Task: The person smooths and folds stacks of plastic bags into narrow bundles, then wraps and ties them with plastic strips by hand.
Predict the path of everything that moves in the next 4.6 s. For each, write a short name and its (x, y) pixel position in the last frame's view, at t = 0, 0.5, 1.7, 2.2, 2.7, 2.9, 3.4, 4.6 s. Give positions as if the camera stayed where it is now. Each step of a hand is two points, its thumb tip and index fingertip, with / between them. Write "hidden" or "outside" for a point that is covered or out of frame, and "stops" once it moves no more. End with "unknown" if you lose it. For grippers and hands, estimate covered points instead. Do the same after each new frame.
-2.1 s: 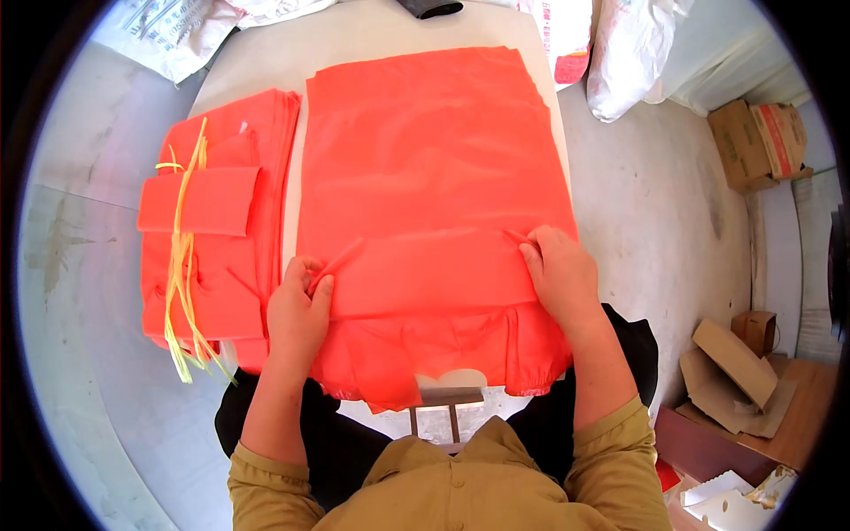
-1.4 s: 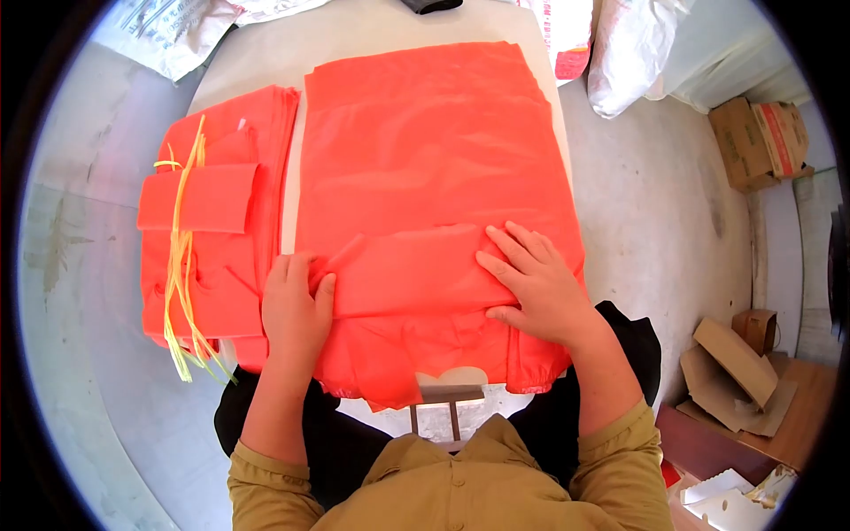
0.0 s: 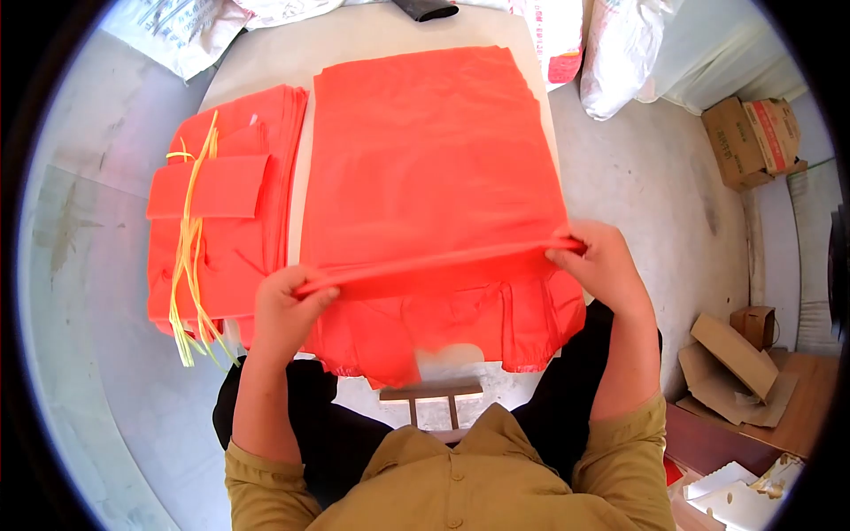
folded red plastic bag bundle: (438, 271) (422, 238) (438, 243) stops
left hand: (329, 295)/(326, 279) (318, 232)/(307, 205) (302, 264)/(304, 244) (302, 261)/(306, 241) stops
right hand: (556, 254)/(556, 241) (531, 204)/(533, 177) (567, 236)/(559, 216) (559, 238)/(552, 209) (556, 228)/(551, 203) (559, 229)/(553, 203) (565, 239)/(554, 207) (558, 222)/(559, 221)

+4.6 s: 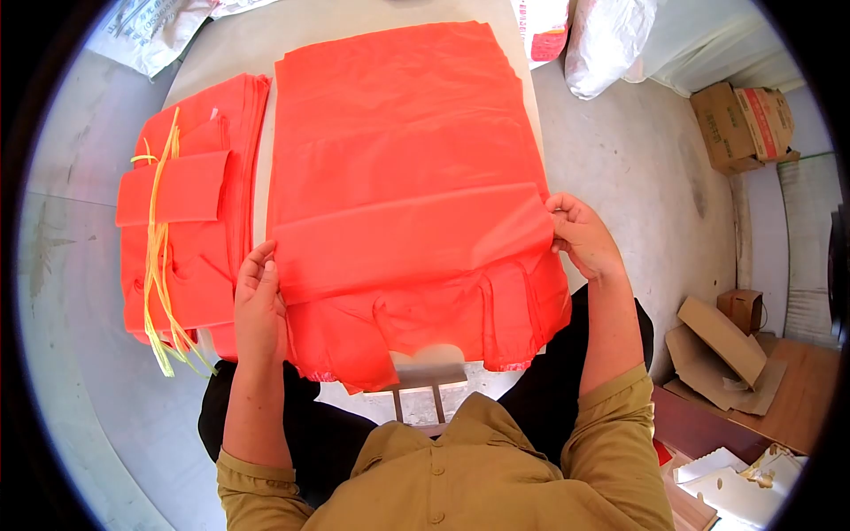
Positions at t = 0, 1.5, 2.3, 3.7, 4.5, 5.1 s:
left hand: (267, 260)/(273, 241) (269, 257)/(279, 238) (287, 267)/(279, 236) (319, 278)/(290, 233) (324, 293)/(326, 232) (313, 296)/(329, 236)
right hand: (543, 213)/(544, 211) (539, 221)/(543, 216) (545, 220)/(547, 218) (424, 277)/(414, 220) (516, 257)/(489, 208) (531, 248)/(496, 210)

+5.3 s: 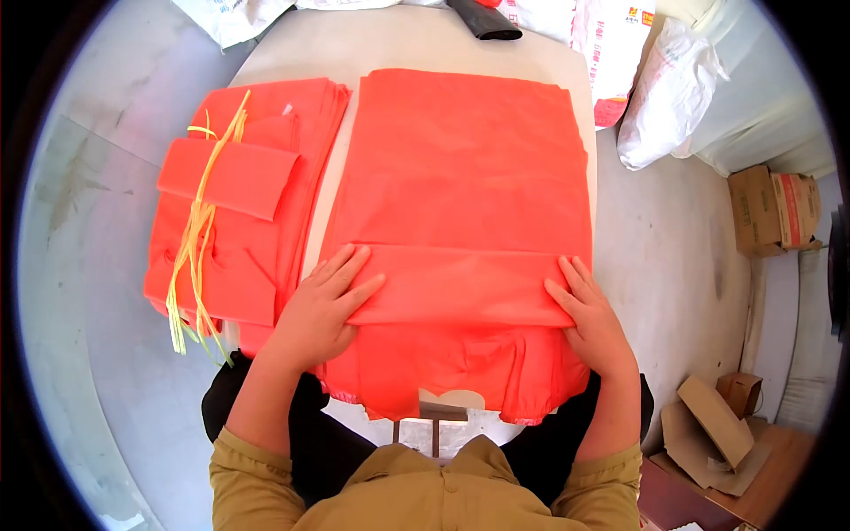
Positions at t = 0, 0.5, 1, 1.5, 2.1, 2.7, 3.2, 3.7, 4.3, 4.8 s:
folded red plastic bag bundle: (457, 285) (463, 314) (463, 294) (458, 297) (471, 289) (464, 293) (458, 293) (465, 296) (487, 283) (479, 287)
left hand: (347, 317)/(381, 278) (344, 319)/(359, 302) (346, 257)/(351, 246) (430, 330)/(445, 276) (433, 324)/(434, 262) (416, 342)/(440, 288) (409, 335)/(437, 287) (393, 312)/(420, 279) (468, 335)/(470, 310) (467, 340)/(464, 308)
right hand: (577, 316)/(550, 282) (592, 324)/(577, 309) (587, 268)/(588, 244) (463, 352)/(456, 304) (477, 335)/(471, 280) (544, 327)/(533, 297) (554, 312)/(539, 288) (589, 303)/(576, 285) (601, 255)/(585, 230) (513, 301)/(529, 251)

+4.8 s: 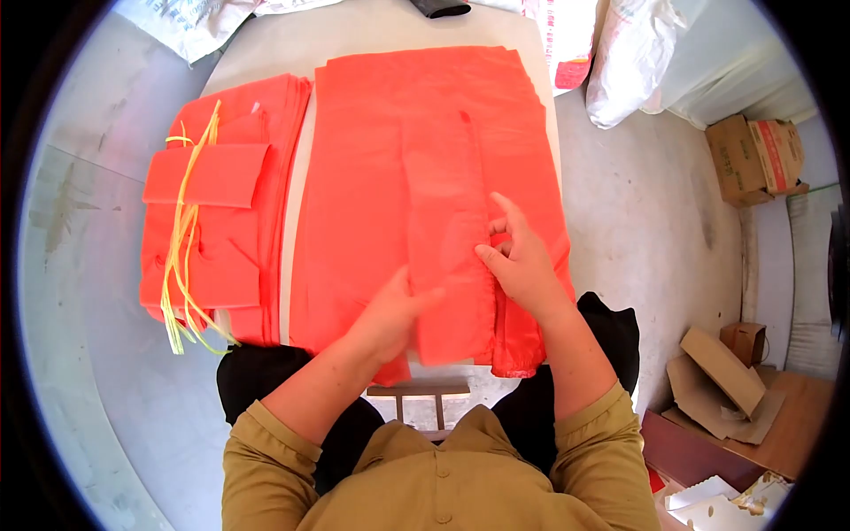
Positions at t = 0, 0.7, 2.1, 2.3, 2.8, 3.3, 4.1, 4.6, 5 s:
folded red plastic bag bundle: (448, 239) (444, 240) (433, 239) (436, 238) (460, 240) (429, 245) stops
yellow plastic tying strip: hidden hidden (187, 241) (224, 238) (328, 226) (381, 207) (375, 211) (378, 233) (402, 245)
left hand: (442, 290)/(438, 263) (446, 294)/(437, 267) (219, 263)/(192, 247) (241, 254)/(226, 236) (327, 237)/(341, 223) (412, 231)/(419, 218) (388, 237)/(383, 209) (381, 255)/(380, 234) (399, 265)/(400, 250)
right hand: (483, 247)/(493, 199) (462, 235)/(491, 182) (459, 243)/(474, 189) (463, 246)/(477, 188) (481, 229)/(472, 206) (454, 241)/(449, 218) (497, 238)/(503, 239) (511, 240)/(516, 247) (494, 256)/(494, 262)

